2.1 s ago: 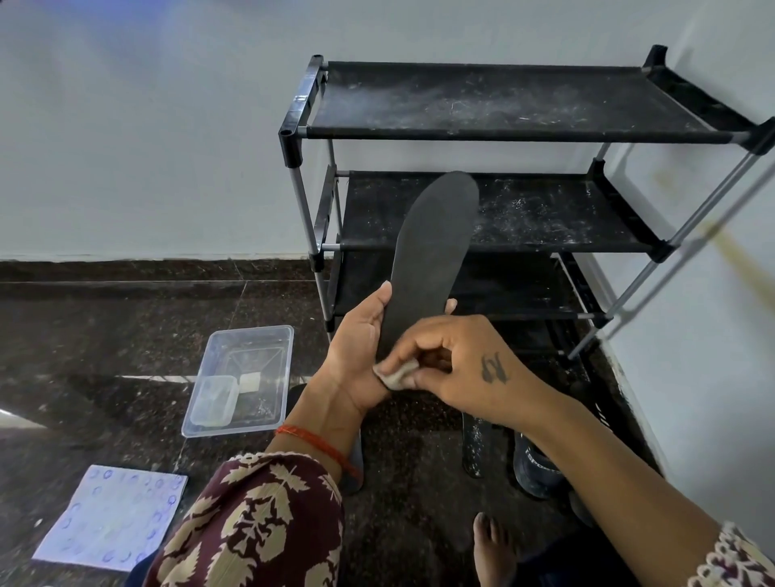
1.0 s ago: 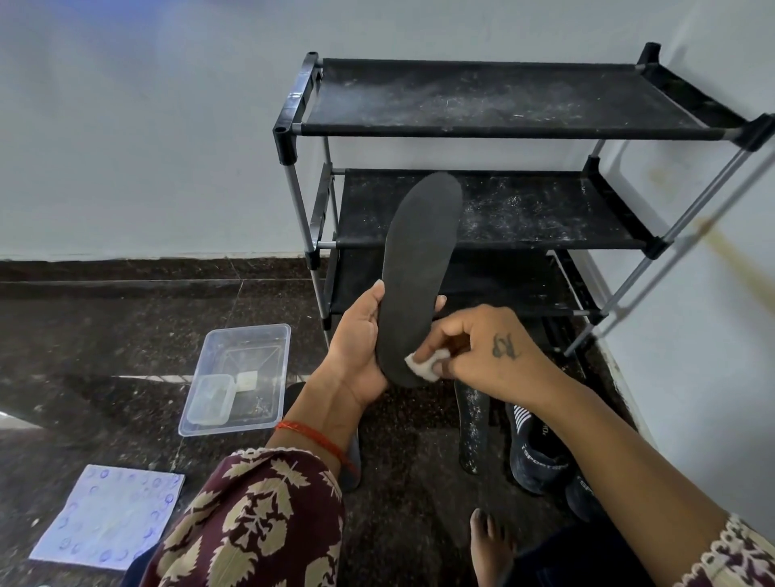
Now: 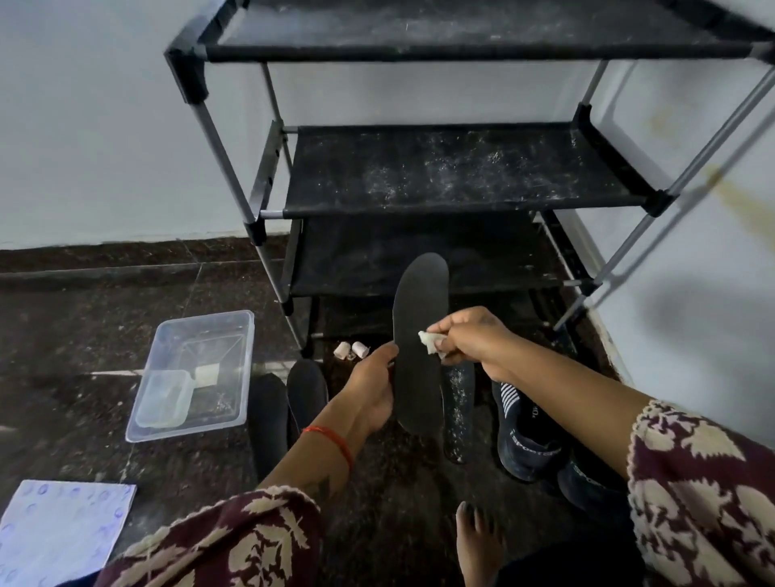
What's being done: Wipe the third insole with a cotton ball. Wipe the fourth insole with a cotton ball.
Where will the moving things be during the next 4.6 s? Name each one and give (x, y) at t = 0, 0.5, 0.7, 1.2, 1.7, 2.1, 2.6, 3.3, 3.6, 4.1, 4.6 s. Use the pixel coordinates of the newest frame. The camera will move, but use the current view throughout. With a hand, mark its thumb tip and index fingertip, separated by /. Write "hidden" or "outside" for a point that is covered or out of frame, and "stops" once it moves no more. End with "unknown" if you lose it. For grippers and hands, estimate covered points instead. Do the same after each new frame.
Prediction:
dark grey insole: (419, 344) (406, 386) (401, 392) (398, 392) (411, 448) stops
dark grey insole: (458, 399) (458, 399) (458, 399) (458, 399) (444, 373) (454, 379) (524, 359) hidden (616, 484) (577, 391) (581, 394)
white cotton ball: (431, 341) (417, 393) (412, 401) (416, 393) (455, 391) (463, 383) (502, 326) (533, 342) (528, 294) (503, 316) (494, 317)
left hand: (400, 349)/(416, 347) (388, 409)/(397, 395) (387, 411)/(393, 400) (384, 398)/(383, 392) (445, 404)/(444, 400) (444, 392)/(450, 387) (479, 336)/(491, 337) (432, 293)/(530, 321) (462, 279)/(547, 301) (457, 271)/(528, 282) (462, 276)/(536, 284)
right hand: (436, 344)/(426, 334) (422, 396)/(412, 387) (412, 402)/(408, 396) (418, 397)/(412, 388) (452, 384)/(454, 381) (462, 381)/(460, 375) (496, 329)/(496, 321) (535, 354)/(520, 324) (543, 298)/(520, 278) (518, 312)/(490, 305) (494, 322)/(476, 309)

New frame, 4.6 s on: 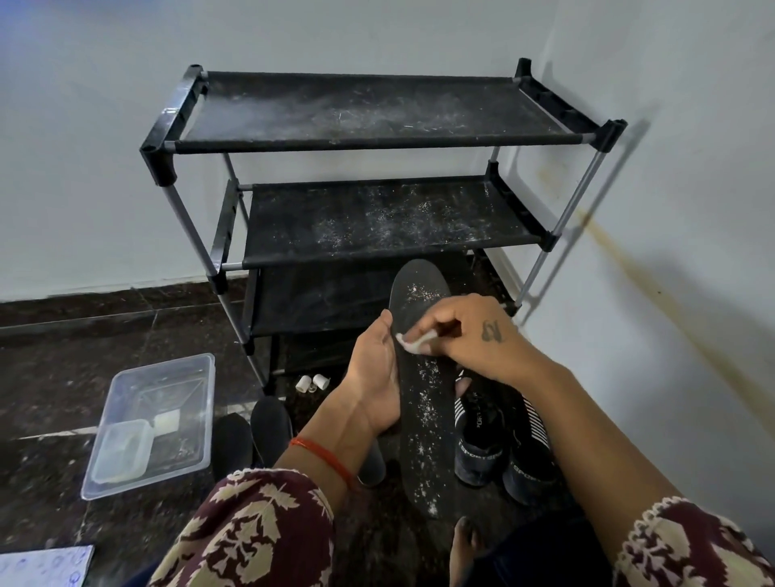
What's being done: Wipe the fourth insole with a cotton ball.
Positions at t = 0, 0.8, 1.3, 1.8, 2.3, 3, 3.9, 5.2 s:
dark grey insole: (425, 385) (426, 392) (424, 394) (423, 401) (426, 404) (415, 404) (419, 397) (413, 399)
white cotton ball: (417, 343) (442, 316) (424, 337) (417, 319) (439, 292) (414, 316) (462, 287) (409, 295)
left hand: (393, 311)/(448, 314) (391, 306)/(462, 329) (390, 306)/(455, 322) (399, 307)/(463, 330) (412, 312)/(476, 341) (390, 304)/(460, 339) (393, 302)/(460, 339) (393, 303)/(450, 330)
right hand: (418, 346)/(402, 338) (451, 312)/(430, 308) (428, 339)/(409, 330) (414, 318)/(402, 307) (443, 296)/(427, 281) (411, 319)/(404, 307) (466, 291)/(457, 275) (412, 299)/(409, 284)

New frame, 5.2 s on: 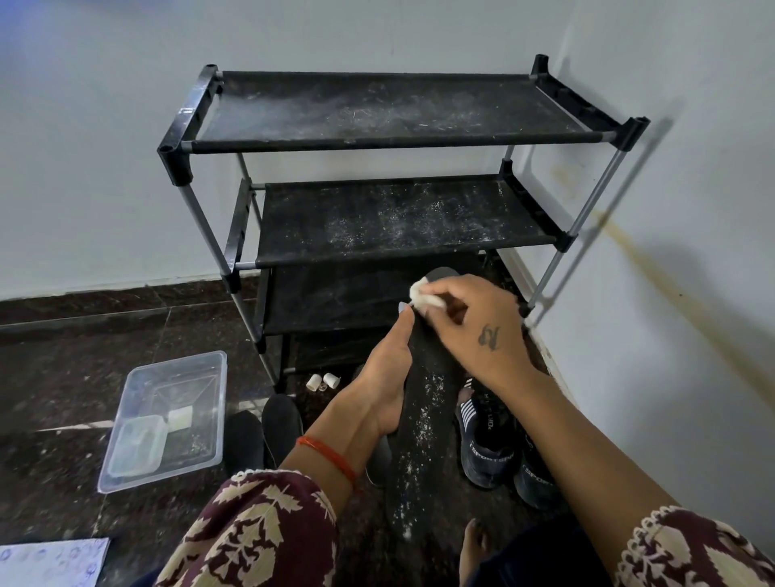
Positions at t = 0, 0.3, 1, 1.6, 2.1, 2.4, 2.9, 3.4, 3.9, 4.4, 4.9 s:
dark grey insole: (427, 402) (427, 402) (423, 395) (424, 396) (427, 400) (424, 401) (420, 395) (421, 387) (421, 385) (419, 393) (424, 376)
white cotton ball: (424, 297) (465, 289) (456, 283) (457, 285) (465, 303) (425, 295) (409, 314) (454, 302) (434, 321) (403, 340) (425, 327)
left hand: (407, 304)/(465, 332) (411, 304)/(465, 336) (402, 304)/(459, 326) (402, 309)/(453, 327) (399, 303)/(452, 337) (409, 305)/(450, 339) (392, 308)/(450, 329) (396, 304)/(455, 330) (395, 307)/(451, 328) (390, 307)/(446, 330) (397, 300)/(459, 329)
right hand: (427, 300)/(423, 285) (465, 290)/(460, 279) (463, 288)/(456, 275) (464, 293)/(458, 283) (472, 303)/(462, 297) (432, 301)/(421, 293) (415, 317)/(411, 304) (459, 305)/(452, 295) (442, 320)/(434, 313) (408, 342)/(398, 336) (429, 328)/(424, 323)

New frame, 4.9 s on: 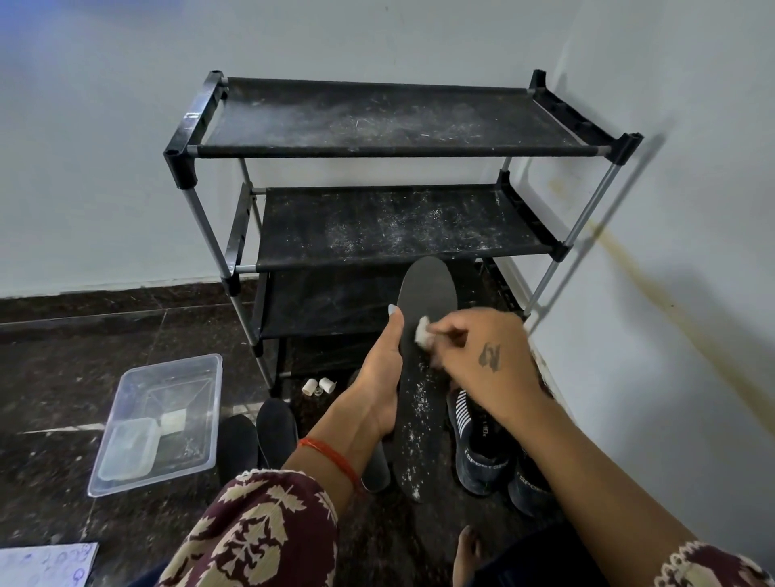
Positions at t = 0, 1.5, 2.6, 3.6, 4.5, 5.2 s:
dark grey insole: (423, 381) (422, 326) (430, 360) (424, 322) stops
white cotton ball: (424, 333) (403, 364) (439, 344) (422, 345) (413, 376) (410, 382)
left hand: (397, 306)/(457, 335) (397, 318)/(436, 336) (412, 329)/(456, 346) (403, 317)/(447, 340) (397, 321)/(441, 336) (402, 324)/(442, 340)
right hand: (428, 334)/(423, 328) (398, 373)/(398, 365) (440, 339)/(437, 338) (418, 354)/(418, 341) (416, 378)/(405, 368) (412, 383)/(403, 379)

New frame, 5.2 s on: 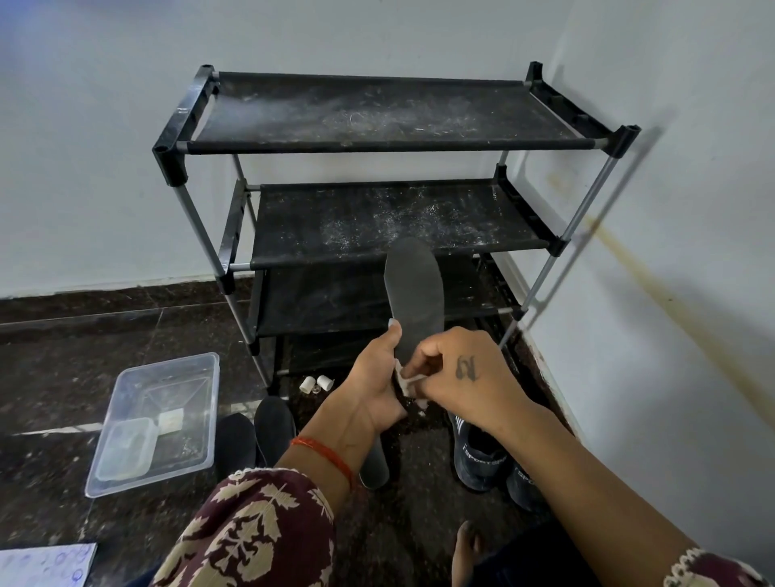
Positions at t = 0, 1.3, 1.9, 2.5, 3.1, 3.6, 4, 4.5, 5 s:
white cotton ball: (406, 380) (400, 391) (412, 360) (434, 354) (423, 410) (402, 397) (421, 345) (423, 421) (406, 389)
left hand: (398, 321)/(439, 337) (399, 316)/(443, 341) (404, 318)/(447, 337) (408, 321)/(450, 324) (406, 321)/(449, 331) (399, 314)/(444, 327) (407, 320)/(452, 326) (398, 317)/(450, 332) (392, 310)/(440, 327)
right hand: (408, 380)/(398, 376) (398, 402)/(392, 387) (418, 365)/(406, 354) (437, 358)/(429, 360) (443, 403)/(418, 411) (403, 414)/(392, 397) (428, 356)/(417, 341) (432, 429)/(408, 417) (405, 409)/(394, 384)

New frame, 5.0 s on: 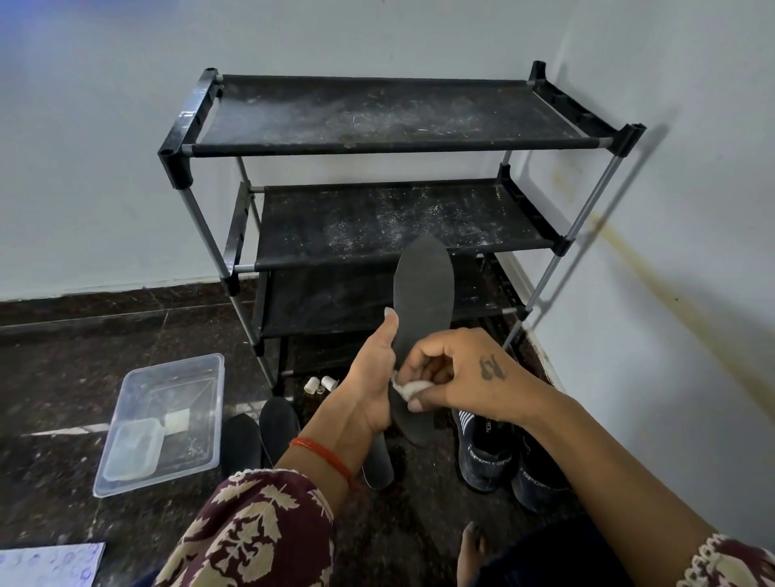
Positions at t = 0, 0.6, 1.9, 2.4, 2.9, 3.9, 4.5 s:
dark grey insole: (421, 327) (420, 327) (421, 356) (413, 361) (413, 388) (413, 378) (416, 404)
white cotton ball: (411, 390) (413, 373) (437, 328) (416, 399) (415, 359) (425, 392) (414, 391)
left hand: (396, 311)/(444, 328) (403, 316)/(446, 326) (402, 309)/(452, 314) (388, 308)/(444, 326) stops
right hand: (409, 410)/(398, 385) (411, 384)/(401, 366) (451, 336)/(433, 335) (420, 408)/(414, 402) (406, 377)/(398, 357) (438, 391)/(423, 387) (424, 394)/(416, 388)

